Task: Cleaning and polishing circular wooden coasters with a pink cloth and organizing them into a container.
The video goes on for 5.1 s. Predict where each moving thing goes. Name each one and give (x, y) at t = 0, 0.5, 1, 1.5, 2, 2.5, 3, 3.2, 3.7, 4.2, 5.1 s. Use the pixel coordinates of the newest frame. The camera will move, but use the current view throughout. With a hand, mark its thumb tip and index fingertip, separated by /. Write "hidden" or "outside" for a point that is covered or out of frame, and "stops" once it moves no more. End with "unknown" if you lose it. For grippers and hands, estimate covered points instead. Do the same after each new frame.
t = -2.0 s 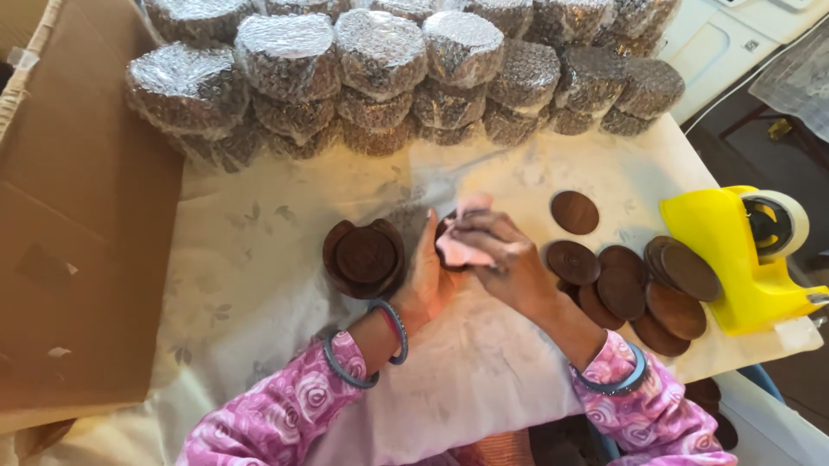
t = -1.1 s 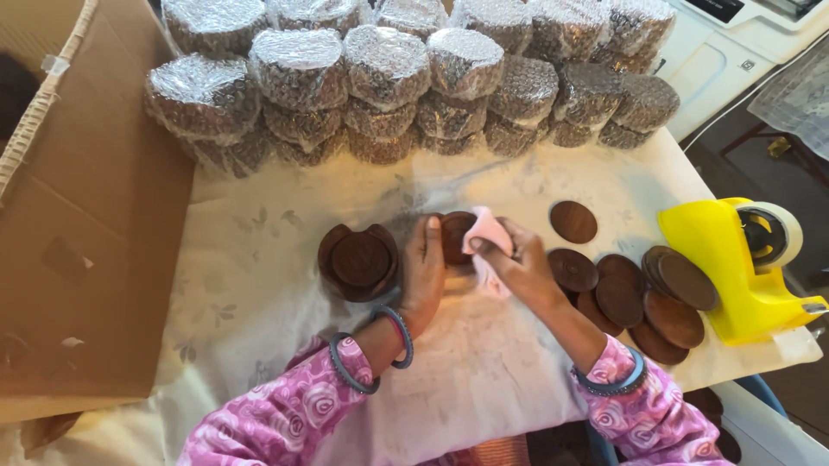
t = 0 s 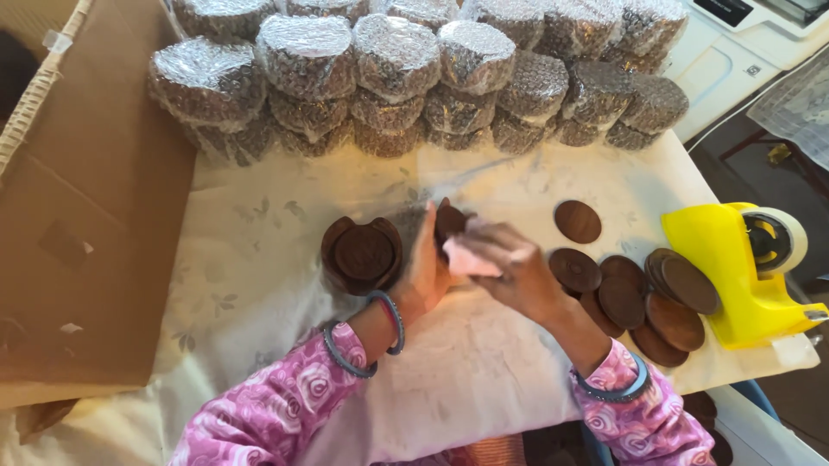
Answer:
pink cloth: (469, 256) (461, 240) (453, 241) (453, 240) (476, 249) (506, 230) (477, 244) (467, 254) (467, 240) (470, 233) (512, 234)
round wooden coaster: (451, 229) hidden hidden hidden (452, 234) (480, 234) (447, 230) (441, 230) (453, 227) (463, 225) (483, 221)
left hand: (428, 208)/(470, 213) (430, 208)/(476, 213) (422, 208)/(469, 216) (422, 207)/(470, 215) (430, 207)/(451, 221) (465, 230)/(469, 231) (430, 206)/(464, 219) (418, 198)/(452, 197) (434, 205)/(466, 195) (444, 216)/(475, 237) (473, 215)/(466, 205)
right hand: (469, 272)/(455, 238) (457, 261)/(454, 215) (452, 273)/(438, 226) (451, 274)/(439, 222) (475, 231)/(469, 227) (503, 218)/(501, 216) (474, 262)/(467, 221) (471, 274)/(452, 238) (473, 253)/(460, 207) (470, 261)/(458, 234) (508, 223)/(505, 219)

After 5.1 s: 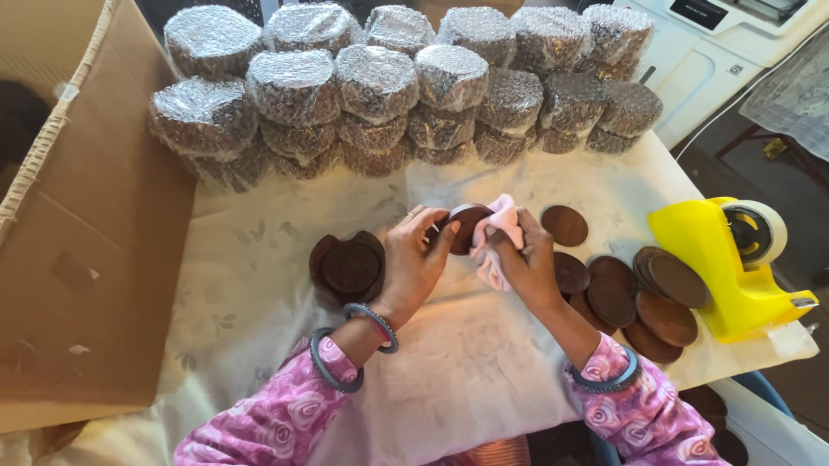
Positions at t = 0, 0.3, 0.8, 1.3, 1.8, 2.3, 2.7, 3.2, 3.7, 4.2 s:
pink cloth: (496, 241) (469, 252) (463, 262) (467, 255) (457, 249) (447, 243) (454, 243) (450, 253) (460, 242) (470, 231)
round wooden coaster: (469, 229) (428, 220) (351, 268) (335, 268) (320, 268) stops
round wooden coaster: (563, 225) (563, 225) (563, 225) (563, 225) (574, 228) (560, 230) (577, 214) (564, 189) (544, 151) (419, 221)
left hand: (455, 224)/(449, 215) (421, 207)/(417, 192) (351, 251)/(345, 235) (465, 249)/(471, 223) (559, 248)/(577, 222) (555, 255)/(562, 224) (556, 243)/(559, 213) (582, 240)/(575, 233) (534, 142)/(539, 115) (392, 199)/(423, 187)
right hand: (491, 230)/(488, 226) (464, 254)/(469, 241) (462, 271)/(464, 244) (463, 260)/(471, 230) (469, 264)/(474, 251) (476, 268)/(482, 254) (452, 270)/(459, 253) (446, 271)/(446, 243) (452, 245)/(451, 228) (480, 244)/(466, 216)

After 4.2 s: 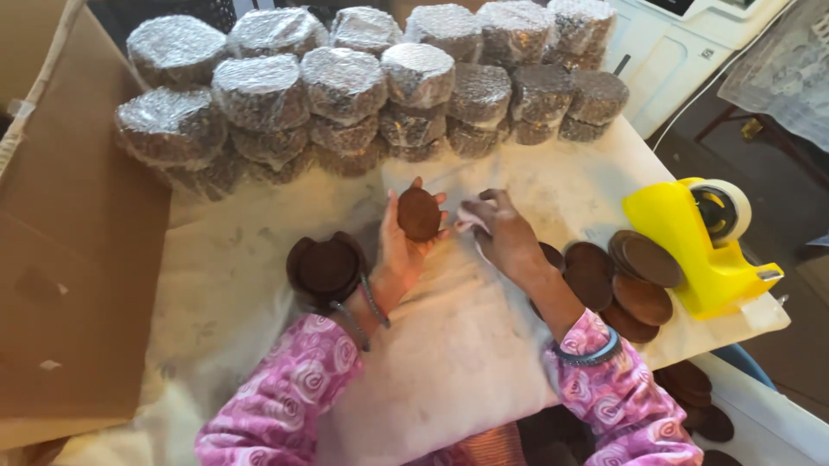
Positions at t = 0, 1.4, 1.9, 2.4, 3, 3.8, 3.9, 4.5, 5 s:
pink cloth: (469, 220) (397, 217) (406, 210) (432, 227) (458, 196) (411, 202) (425, 188) (445, 192) (419, 200)
round wooden coaster: (418, 214) (409, 209) (402, 208) (411, 215) (434, 192) (430, 206) (430, 208) (427, 219) (412, 225)
left hand: (391, 194)/(420, 180) (380, 196)/(413, 177) (370, 192)/(406, 175) (380, 189)/(402, 211) (424, 208)/(431, 219) (387, 200)/(432, 197) (403, 199)/(438, 200) (392, 196)/(434, 195) (389, 190)/(425, 191)
right hand: (479, 233)/(464, 205) (413, 248)/(390, 224) (410, 250)/(384, 225) (424, 217)/(421, 198) (449, 189)/(452, 177) (408, 234)/(394, 196) (417, 217)/(416, 177) (444, 199)/(447, 184) (417, 219)/(415, 184)

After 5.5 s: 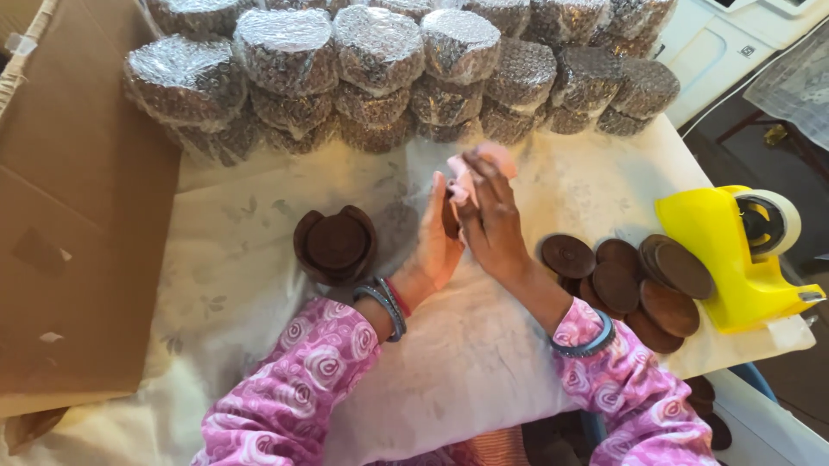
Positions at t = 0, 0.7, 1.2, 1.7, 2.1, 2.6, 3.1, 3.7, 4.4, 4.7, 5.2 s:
pink cloth: (469, 175) (484, 208) (525, 172) (509, 178) (478, 211) (448, 213) (442, 216) (432, 217) (418, 219) (423, 218) (456, 201)
round wooden coaster: (452, 212) (463, 198) (492, 184) (476, 179) (471, 153) (346, 223) (338, 244) (331, 245) stops
round wooden coaster: (567, 255) (567, 255) (567, 255) (567, 255) (567, 255) (567, 255) (567, 255) (567, 255) (566, 266) (581, 239) (479, 137)
left hand: (432, 198)/(458, 206) (450, 177)/(461, 181) (476, 192)/(470, 188) (471, 180)/(456, 171) (453, 158)/(455, 161) (362, 194)/(346, 190) (337, 208)/(330, 199) (404, 197)/(392, 190) (546, 268)/(579, 249) (569, 252)/(578, 234) (453, 137)/(459, 126)
right hand: (462, 194)/(463, 161) (486, 186)/(471, 179) (528, 164)/(523, 151) (499, 174)/(501, 154) (474, 202)/(471, 185) (452, 228)/(452, 200) (446, 232)/(445, 199) (429, 234)/(439, 204) (436, 237)/(443, 217) (430, 235)/(439, 216) (482, 181)/(480, 184)

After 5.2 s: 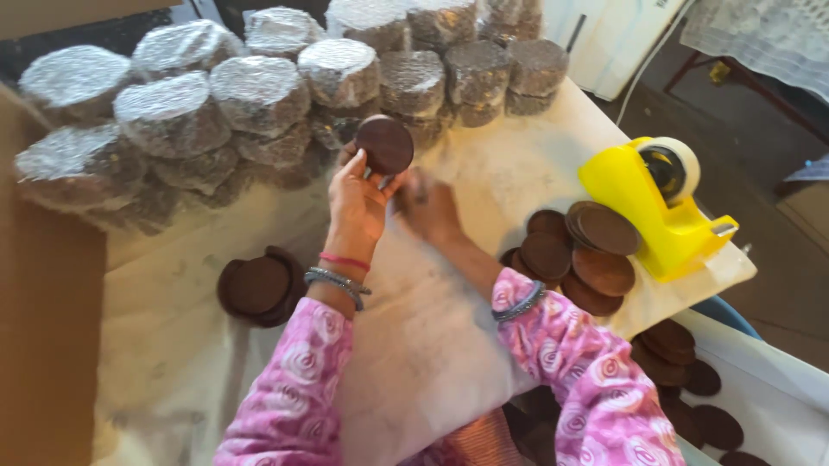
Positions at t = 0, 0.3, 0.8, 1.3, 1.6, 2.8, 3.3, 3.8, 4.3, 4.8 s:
pink cloth: (378, 211) (394, 197) (382, 210) (401, 200) (395, 203) (401, 222) (392, 206) (405, 195) (382, 204) (398, 181)
round wooden coaster: (385, 145) (384, 185) (378, 187) (388, 195) (399, 192) (386, 195) (396, 198) (399, 195) (390, 187) (382, 179)
left hand: (360, 151)/(363, 139) (372, 174)/(397, 169) (348, 170)/(379, 154) (359, 176)/(392, 158) (377, 174)/(412, 165) (350, 171)/(397, 163) (370, 170)/(408, 170) (371, 164)/(394, 184) (360, 165)/(401, 154) (362, 167)/(397, 150)
right hand: (402, 186)/(403, 188) (409, 181)/(404, 180) (385, 214)/(376, 194) (402, 208)/(396, 192) (392, 210)/(379, 191) (404, 223)/(393, 218) (389, 205)/(380, 196) (395, 192)/(396, 178) (378, 207)/(365, 181) (394, 200)/(388, 159)

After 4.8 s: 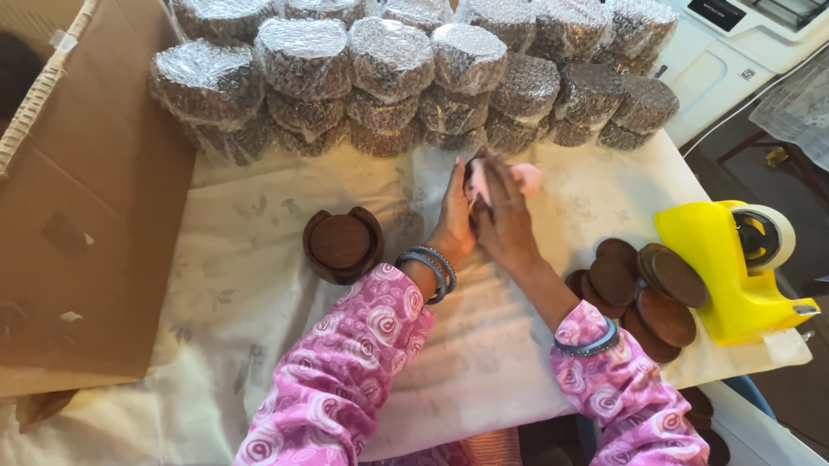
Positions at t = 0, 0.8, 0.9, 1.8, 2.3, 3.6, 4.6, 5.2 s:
pink cloth: (495, 181) (480, 183) (479, 190) (502, 173) (492, 180) (492, 179) (484, 210) (523, 182)
round wooden coaster: (471, 175) (464, 172) (462, 173) hidden hidden hidden (478, 156) (486, 195)
left hand: (457, 158)/(493, 150) (442, 149)/(475, 153) (440, 145)/(471, 158) (465, 181)/(484, 188) (462, 150)/(498, 166) (470, 146)/(500, 161) (455, 137)/(479, 149) (490, 174)/(480, 181)
right hand: (485, 199)/(491, 157) (461, 205)/(500, 142) (463, 206)/(493, 145) (489, 198)/(494, 147) (482, 205)/(484, 154) (488, 207)/(489, 159) (472, 196)/(471, 187) (518, 181)/(518, 167)

